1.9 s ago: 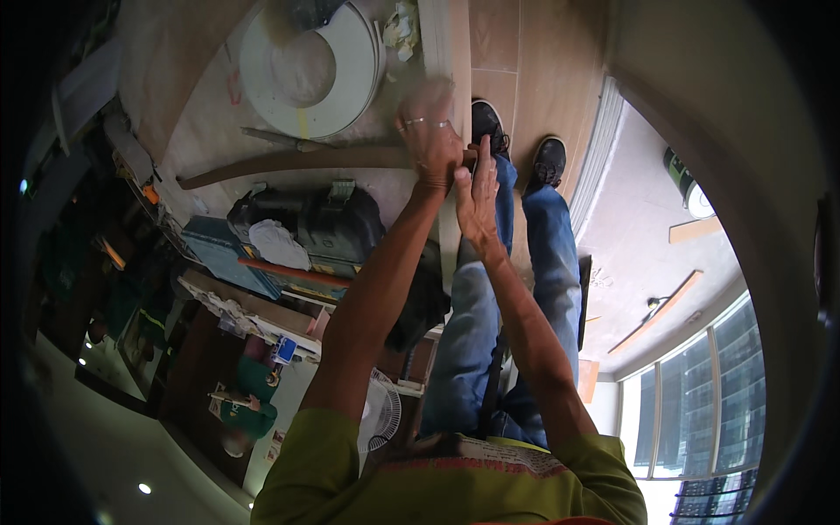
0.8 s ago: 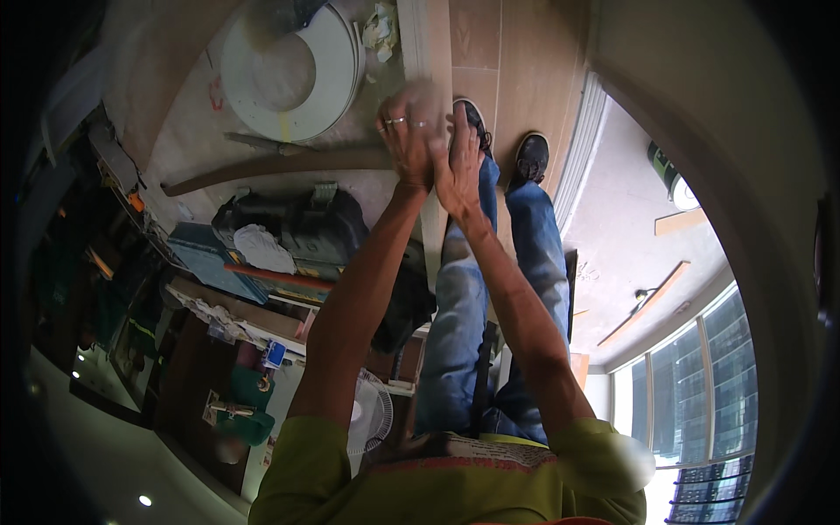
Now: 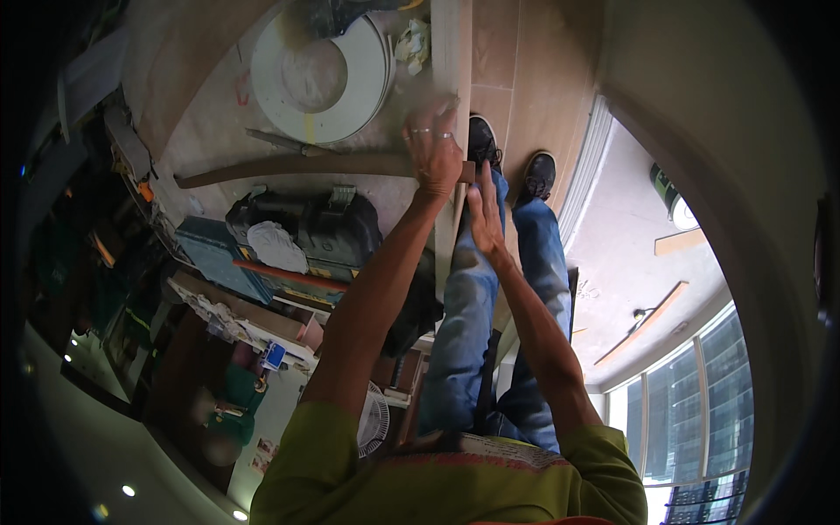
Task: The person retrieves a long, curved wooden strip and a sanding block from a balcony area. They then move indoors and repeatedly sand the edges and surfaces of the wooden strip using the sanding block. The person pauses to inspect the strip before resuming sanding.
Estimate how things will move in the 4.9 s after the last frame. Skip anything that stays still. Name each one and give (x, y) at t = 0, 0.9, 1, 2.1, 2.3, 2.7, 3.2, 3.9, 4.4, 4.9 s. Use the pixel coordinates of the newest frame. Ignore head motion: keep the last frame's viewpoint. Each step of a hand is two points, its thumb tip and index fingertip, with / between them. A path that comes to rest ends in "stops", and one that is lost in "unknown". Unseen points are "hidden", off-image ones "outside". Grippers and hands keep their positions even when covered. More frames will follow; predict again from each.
long brown wooden strip: (339, 163) (313, 166) (312, 166) hidden hidden hidden hidden hidden hidden hidden
dark sanding block: (478, 177) (504, 201) (504, 202) (584, 276) (589, 275) (601, 277) (621, 273) (640, 322) (660, 450) hidden
left hand: (445, 126)/(454, 105) (395, 146)/(394, 124) (387, 154)/(386, 130) unknown
right hand: (471, 186)/(490, 158) (497, 169)/(498, 169) (500, 169)/(501, 169) (588, 248)/(582, 219) (596, 254)/(590, 218) (611, 258)/(605, 218) (637, 258)/(627, 221) (672, 317)/(669, 268) (667, 490)/(705, 444) unknown

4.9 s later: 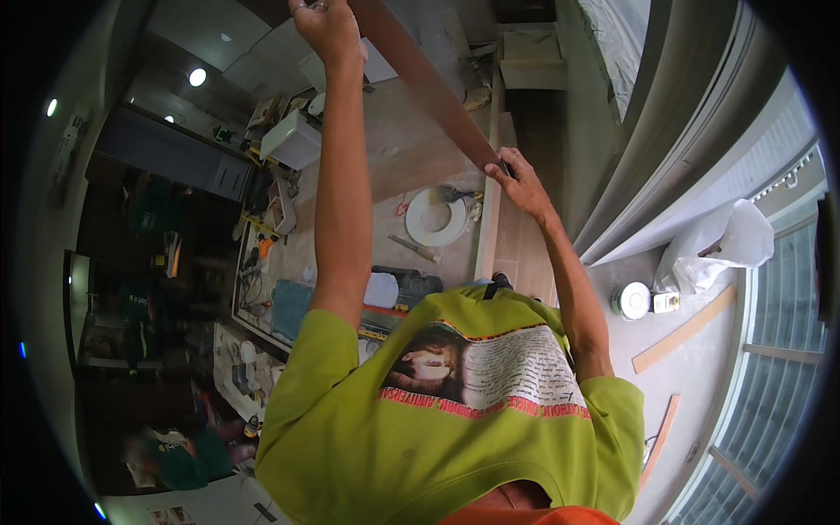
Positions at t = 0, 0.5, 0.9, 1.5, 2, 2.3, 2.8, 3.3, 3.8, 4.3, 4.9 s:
long brown wooden strip: (413, 72) (411, 95) (399, 106) (394, 71) (416, 95) (420, 115) (422, 124) (428, 171) (418, 147) (462, 164) (473, 215)
dark sanding block: (508, 171) (496, 202) (491, 230) (479, 244) (493, 250) (497, 254) (502, 256) (547, 235) (548, 355) (536, 393) (565, 389)
left hand: outside outside (333, 17)/(292, 4) (386, 75)/(312, 34) (406, 100)/(345, 59) (410, 113)/(355, 77) (414, 120)/(361, 82) (394, 120)/(381, 90) (405, 102)/(391, 71) (461, 123)/(454, 84) (470, 183)/(454, 134)
right hand: (487, 171)/(490, 156) (478, 199)/(479, 192) (471, 231)/(468, 217) (464, 247)/(461, 236) (479, 251)/(479, 247) (483, 257)/(484, 252) (488, 260)/(490, 257) (536, 233)/(533, 219) (554, 347)/(553, 346) (549, 374)/(553, 372) (577, 367)/(580, 362)

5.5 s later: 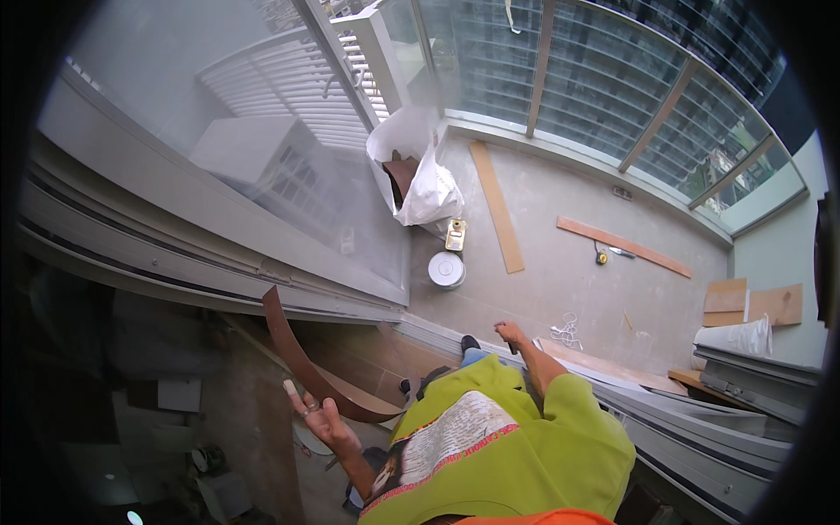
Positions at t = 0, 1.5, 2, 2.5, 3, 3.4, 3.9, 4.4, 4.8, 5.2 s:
long brown wooden strip: (335, 398) (378, 340) (372, 341) (385, 338) (378, 336) (369, 338) (298, 442) (279, 424) (303, 455) (317, 444)
dark sanding block: (511, 344) (426, 305) (416, 339) (417, 331) (410, 328) (381, 319) (280, 426) (185, 369) (201, 353) (257, 370)
left hand: (328, 401)/(287, 382) (375, 356)/(338, 323) (374, 362)/(338, 330) (382, 352)/(352, 318) (377, 353)/(341, 321) (376, 366)/(339, 338) (312, 436)/(317, 401) (315, 437)/(319, 418) (321, 475)/(305, 463) (338, 480)/(328, 475)
right hand: (494, 329)/(491, 325) (409, 308)/(390, 302) (389, 352)/(365, 338) (397, 338)/(374, 325) (390, 312)/(369, 313) (361, 323)/(345, 318) (267, 426)/(277, 420) (155, 352)/(164, 367) (177, 348)/(185, 352) (237, 374)/(244, 372)

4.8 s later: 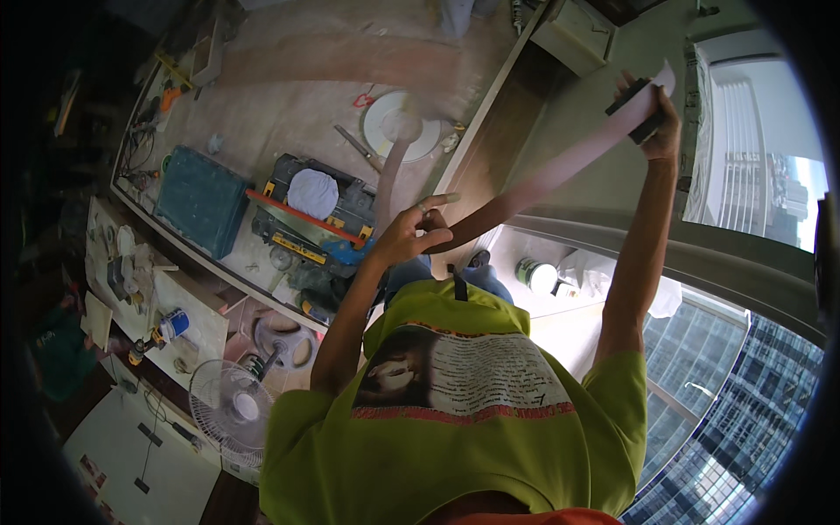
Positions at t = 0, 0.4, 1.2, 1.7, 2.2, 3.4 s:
long brown wooden strip: (486, 218) (464, 204) (444, 190) (446, 222) (440, 242) (429, 235)
dark sanding block: (638, 110) (544, 117) (489, 150) (496, 157) (496, 157) (494, 166)
left hand: (448, 238)/(454, 200) (425, 248)/(417, 219) (410, 267)/(393, 260) (428, 288)/(412, 286) (414, 308)/(400, 303) (382, 331)/(376, 321)
right hand: (661, 87)/(639, 77) (544, 87)/(535, 88) (470, 141)/(471, 147) (478, 143)/(482, 145) (481, 145)/(484, 147) (477, 153)/(481, 154)

